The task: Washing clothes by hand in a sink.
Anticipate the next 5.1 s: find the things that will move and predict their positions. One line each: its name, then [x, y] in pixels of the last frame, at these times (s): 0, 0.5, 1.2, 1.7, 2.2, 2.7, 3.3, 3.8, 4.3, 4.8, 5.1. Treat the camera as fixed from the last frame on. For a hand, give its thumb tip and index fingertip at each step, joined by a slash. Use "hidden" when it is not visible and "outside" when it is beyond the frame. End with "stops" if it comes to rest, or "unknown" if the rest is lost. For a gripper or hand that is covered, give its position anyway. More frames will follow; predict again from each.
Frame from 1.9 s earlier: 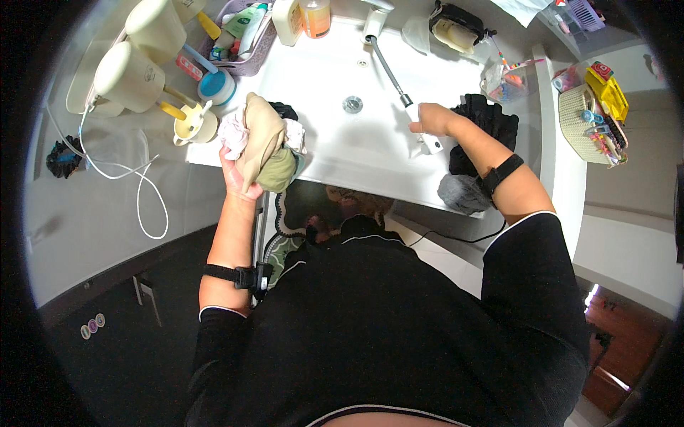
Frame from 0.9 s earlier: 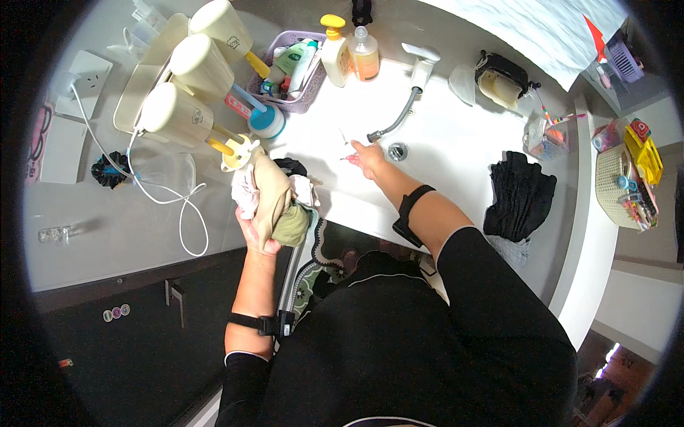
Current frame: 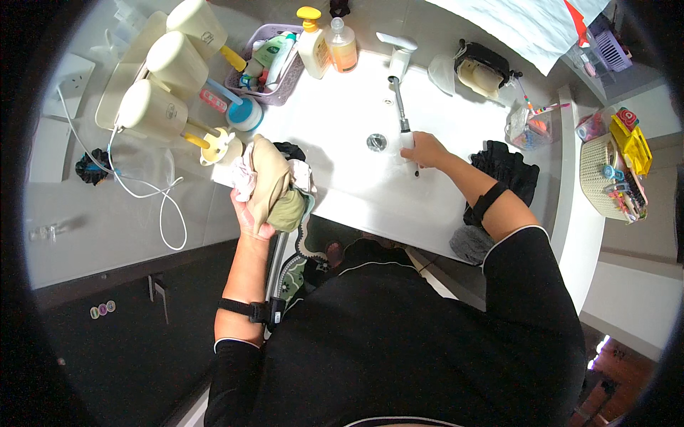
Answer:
white pull-out faucet spray head: [409, 151] [409, 148] [415, 144] [412, 140] [413, 141] [410, 141] [404, 143] [371, 137] [382, 108] [383, 99] [389, 98]
bundle of beige, green and black garments: [273, 184] [294, 172] [317, 140] stops
pale pink underwear: [245, 177] [266, 166] [354, 143] [386, 143] [360, 168] stops
left hand: [237, 176]/[264, 155] [256, 162]/[286, 146] [328, 145]/[309, 126] [381, 151]/[390, 136] [368, 148]/[371, 140] [370, 154]/[378, 144] [368, 160]/[373, 146] [348, 138]/[355, 139] [340, 139]/[347, 138] [340, 147]/[343, 143] [332, 138]/[334, 134]
right hand: [402, 150]/[412, 148] [399, 147]/[411, 140] [407, 144]/[418, 146] [403, 147]/[412, 148] [404, 149]/[416, 150] [402, 150]/[414, 153] [395, 151]/[407, 153] [362, 123]/[373, 123] [380, 89]/[378, 96] [398, 86]/[381, 92] [348, 106]/[340, 109]

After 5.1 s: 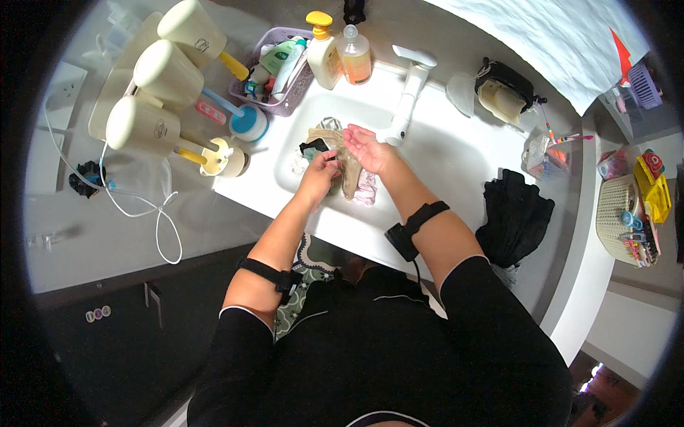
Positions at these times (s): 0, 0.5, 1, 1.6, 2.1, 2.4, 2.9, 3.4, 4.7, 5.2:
pale pink underwear: [366, 189] [366, 189] [366, 189] [367, 191] [383, 187] [375, 166] [344, 152] [354, 161] [349, 153] [336, 149]
left hand: [337, 157]/[340, 152] [368, 126]/[381, 129] [377, 140]/[374, 138] [348, 169]/[355, 160] [336, 178]/[331, 159] [332, 160]/[337, 148] [350, 136]/[367, 146] [352, 134]/[362, 143] [339, 146]/[347, 146] [327, 132]/[337, 134]
right hand: [355, 123]/[347, 125] [366, 116]/[364, 130] [344, 134]/[346, 133] [366, 162]/[373, 156] [387, 169]/[388, 177] [388, 154]/[389, 156] [337, 143]/[344, 148] [373, 143]/[376, 147] [347, 150]/[354, 147] [342, 159]/[346, 157]

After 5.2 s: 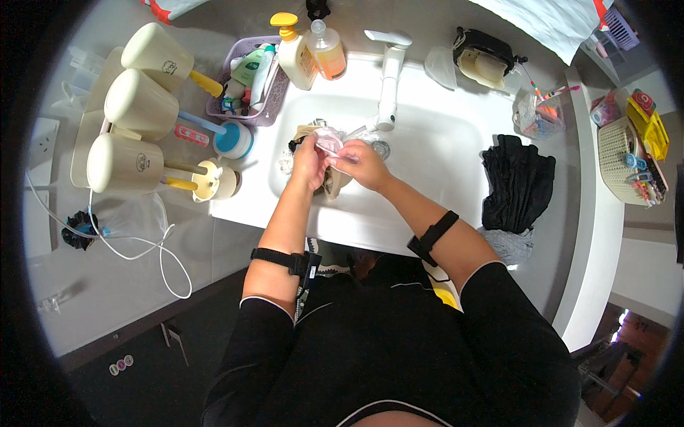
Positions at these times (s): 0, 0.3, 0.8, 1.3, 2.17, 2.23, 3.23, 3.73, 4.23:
pale pink underwear: [329, 145] [334, 161] [344, 164] [355, 165] [367, 161] [369, 160] [349, 165] [334, 154] [348, 150]
left hand: [316, 132]/[326, 131] [320, 128]/[326, 130] [324, 155]/[319, 162] [346, 167]/[353, 172] [347, 162]/[346, 152] [346, 161]/[347, 150] [319, 139]/[336, 138] [314, 134]/[335, 132] [315, 121]/[327, 124]
right hand: [337, 155]/[340, 152] [344, 150]/[344, 147] [368, 130]/[368, 131] [359, 144]/[358, 146] [384, 135]/[360, 141] [385, 135]/[361, 141] [380, 169]/[382, 161] [347, 161]/[347, 158] [376, 133]/[393, 143]

